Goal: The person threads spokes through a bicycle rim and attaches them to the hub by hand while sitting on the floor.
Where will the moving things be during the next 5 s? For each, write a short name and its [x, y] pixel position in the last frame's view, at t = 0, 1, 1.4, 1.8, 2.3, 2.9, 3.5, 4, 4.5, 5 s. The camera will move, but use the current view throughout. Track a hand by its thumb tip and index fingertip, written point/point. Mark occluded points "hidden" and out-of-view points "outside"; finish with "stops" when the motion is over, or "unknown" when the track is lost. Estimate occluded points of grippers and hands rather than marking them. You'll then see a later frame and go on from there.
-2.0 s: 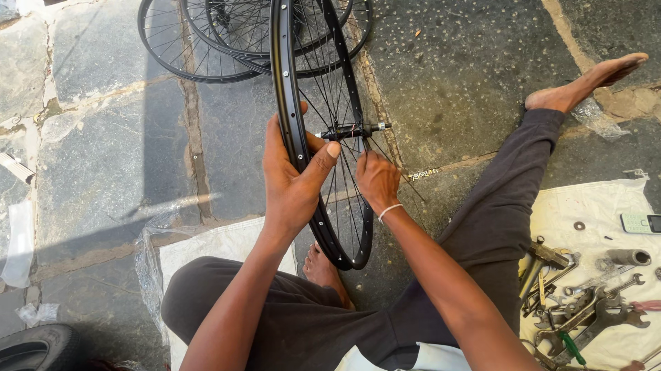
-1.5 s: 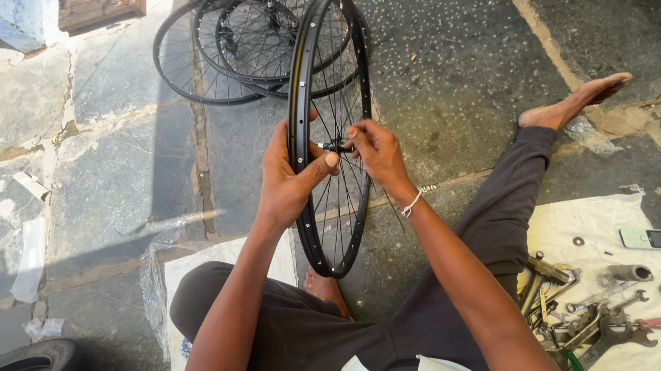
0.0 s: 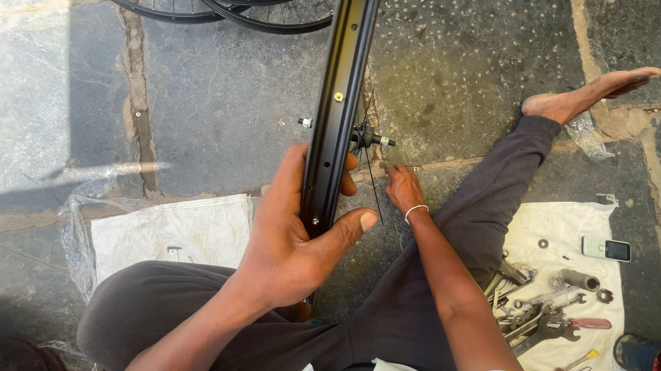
black spoked bicycle wheel being laced: [339, 132] [330, 148] [327, 159] [324, 155] [326, 151] [315, 140] [308, 137] [310, 136] [314, 135] [312, 130]
small silver spoke nipple: hidden [352, 148] [344, 152] hidden hidden hidden hidden [303, 109] [308, 105] [300, 108]
left hand: [371, 218]/[346, 160] [384, 195]/[352, 162] [381, 197]/[352, 159] [379, 195]/[354, 156] [377, 192]/[356, 155] [301, 130]/[296, 77] [275, 120]/[276, 67] [323, 172]/[281, 74] [327, 173]/[285, 73] [336, 169]/[255, 53]
right hand: [387, 173]/[384, 166] [369, 147]/[354, 113] [351, 153]/[334, 109] [353, 160]/[360, 142] [360, 162]/[366, 140] [347, 136]/[317, 111] [317, 106]/[295, 118] [327, 108]/[299, 101] [327, 119]/[304, 90] [330, 116]/[307, 95]

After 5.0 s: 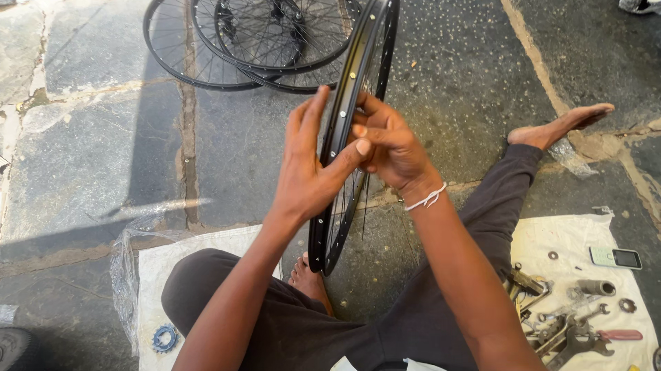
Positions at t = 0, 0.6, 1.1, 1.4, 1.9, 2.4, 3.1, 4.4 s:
black spoked bicycle wheel being laced: [351, 129] [374, 125] [378, 111] [379, 115] [375, 118] [363, 107] [356, 107] [365, 102]
small silver spoke nipple: [343, 114] [374, 125] [381, 113] [391, 100] [401, 96] [380, 86] [364, 75] [375, 61]
small silver spoke nipple: hidden hidden hidden [426, 116] hidden hidden [365, 117] [371, 101]
left hand: [369, 150]/[317, 82] [399, 178]/[371, 155] [410, 163]/[388, 155] [422, 152]/[398, 149] [426, 150]/[405, 142] [377, 116]/[372, 101] [387, 136]/[341, 82] [396, 131]/[349, 72]
right hand: [362, 119]/[346, 109] [404, 206]/[403, 195] [409, 182]/[413, 183] [440, 121]/[436, 117] [400, 137]/[398, 134] [417, 104]/[413, 99] [377, 107]/[358, 101] [380, 96]/[360, 91]

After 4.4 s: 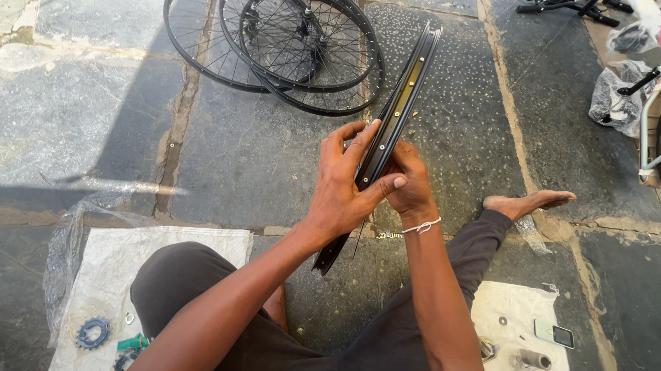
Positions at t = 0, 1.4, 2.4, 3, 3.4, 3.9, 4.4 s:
black spoked bicycle wheel being laced: [379, 147] [356, 155] [377, 176] [373, 166] [380, 170] [373, 175] [368, 175]
small silver spoke nipple: [382, 146] [327, 137] [376, 150] [371, 158] [391, 149] [401, 142] [402, 141]
small silver spoke nipple: hidden hidden hidden hidden [435, 162] [395, 176] hidden
left hand: [404, 184]/[374, 118] [381, 214]/[357, 178] [390, 218]/[370, 196] [391, 224]/[371, 205] [406, 211]/[383, 196] [413, 203]/[391, 184] [408, 201]/[395, 181]
right hand: [392, 145]/[374, 134] [357, 175]/[358, 185] [390, 241]/[391, 229] [379, 246]/[379, 240] [442, 164]/[433, 160] [400, 177]/[388, 144] [396, 184]/[402, 172]

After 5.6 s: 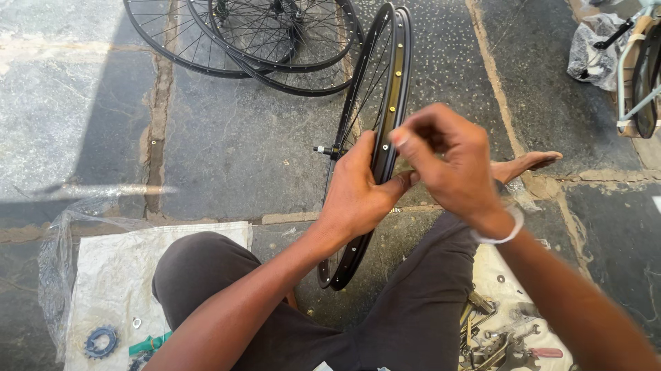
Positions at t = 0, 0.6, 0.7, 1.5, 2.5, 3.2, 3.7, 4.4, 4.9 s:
black spoked bicycle wheel being laced: [367, 149] [369, 146] [370, 145] [369, 145] [379, 137] [378, 131] [373, 145] [378, 129] [376, 143]
small silver spoke nipple: [385, 146] [378, 144] [379, 143] [378, 142] [381, 148] [379, 117] [377, 122] [392, 120] [406, 111]
left hand: [409, 180]/[387, 164] [411, 184]/[373, 115] [410, 182]/[372, 115] [408, 183]/[372, 113] [386, 200]/[356, 131] [409, 181]/[394, 140] [399, 189]/[381, 164] [408, 184]/[397, 154] [416, 179]/[403, 158]
right hand: [399, 132]/[402, 135] [389, 141]/[370, 130] [389, 159]/[373, 132] [391, 150]/[373, 128] [403, 133]/[401, 120] [366, 153]/[371, 128] [384, 216]/[387, 207] [394, 182]/[391, 183] [414, 138]/[405, 131]

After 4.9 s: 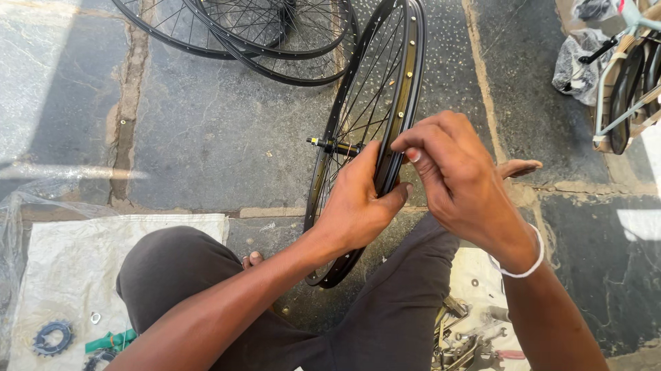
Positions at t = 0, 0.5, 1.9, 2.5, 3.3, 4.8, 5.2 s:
black spoked bicycle wheel being laced: [366, 146] [358, 147] [364, 143] [357, 143] [360, 138] [328, 128] [362, 133]
small silver spoke nipple: [401, 150] [395, 149] hidden hidden [376, 131] [309, 93] [348, 110]
left hand: [406, 188]/[394, 165] [408, 186]/[393, 155] [379, 147]/[369, 111] [374, 144]/[364, 109] [360, 163]/[341, 120] [360, 173]/[335, 147] [372, 177]/[353, 148]
right hand: [409, 147]/[399, 139] [400, 155]/[393, 124] [393, 143]/[372, 134] [381, 135]/[363, 134] [387, 123]/[363, 129] [331, 165]/[326, 171] [358, 160]/[361, 143]

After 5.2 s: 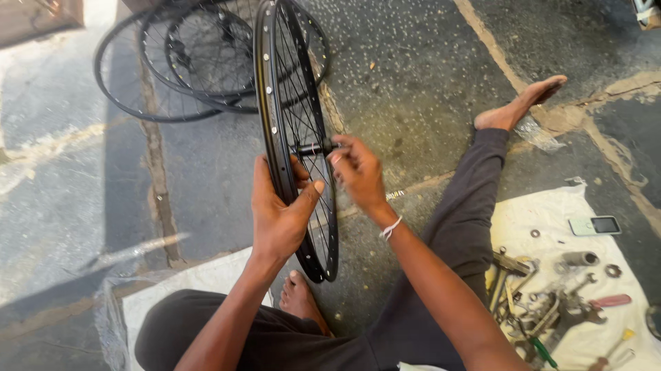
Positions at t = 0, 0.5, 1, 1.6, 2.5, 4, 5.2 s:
black spoked bicycle wheel being laced: [297, 144] [293, 150] [292, 142] [293, 157] [290, 162] [297, 160] [296, 157]
small silver spoke nipple: [274, 130] [284, 128] [286, 135] [306, 115] hidden [298, 113] [295, 113]
small silver spoke nipple: hidden hidden hidden [395, 150] [315, 150] [313, 151] [306, 151]
left hand: [323, 179]/[296, 159] [326, 180]/[302, 180] [329, 187]/[308, 180] [346, 174]/[323, 164] [343, 168]/[319, 144] [333, 172]/[272, 124] [329, 171]/[276, 121]
right hand: [338, 159]/[336, 143] [387, 201]/[393, 191] [379, 199]/[382, 196] [382, 146]/[382, 145] [319, 150]/[306, 127] [322, 144]/[302, 140] [321, 154]/[298, 141]

